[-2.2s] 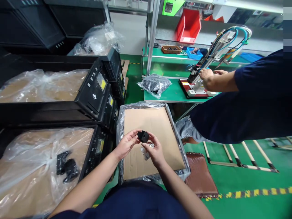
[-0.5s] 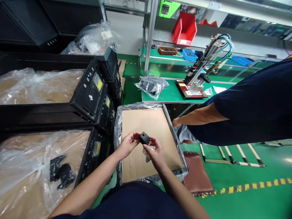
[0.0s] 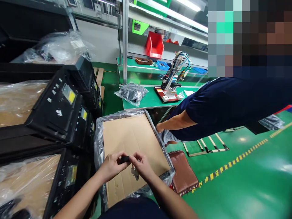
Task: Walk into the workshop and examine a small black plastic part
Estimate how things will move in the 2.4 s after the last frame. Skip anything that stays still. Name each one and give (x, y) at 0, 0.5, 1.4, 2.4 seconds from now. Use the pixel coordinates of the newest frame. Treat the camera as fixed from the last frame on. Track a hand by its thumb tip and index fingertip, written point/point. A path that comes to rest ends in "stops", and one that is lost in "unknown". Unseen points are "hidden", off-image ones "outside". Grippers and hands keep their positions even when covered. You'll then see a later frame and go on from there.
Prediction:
small black plastic part: (124, 159) (129, 158) (126, 155) (120, 154)
small crumpled whitish cloth: (136, 172) (138, 173) (138, 180) hidden
right hand: (129, 156)/(132, 161) (136, 156)/(134, 162) (134, 164)/(134, 170) (127, 175)/(132, 180)

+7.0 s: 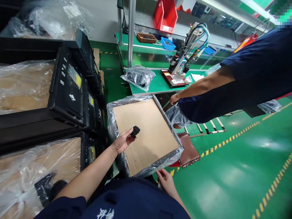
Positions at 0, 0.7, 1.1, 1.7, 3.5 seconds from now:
small black plastic part: hidden (132, 130) (130, 129) (135, 133) (162, 107)
right hand: (156, 171)/(157, 176) (158, 156)/(159, 160) (156, 152)/(158, 156) (156, 152)/(155, 153) (159, 149)/(158, 152)

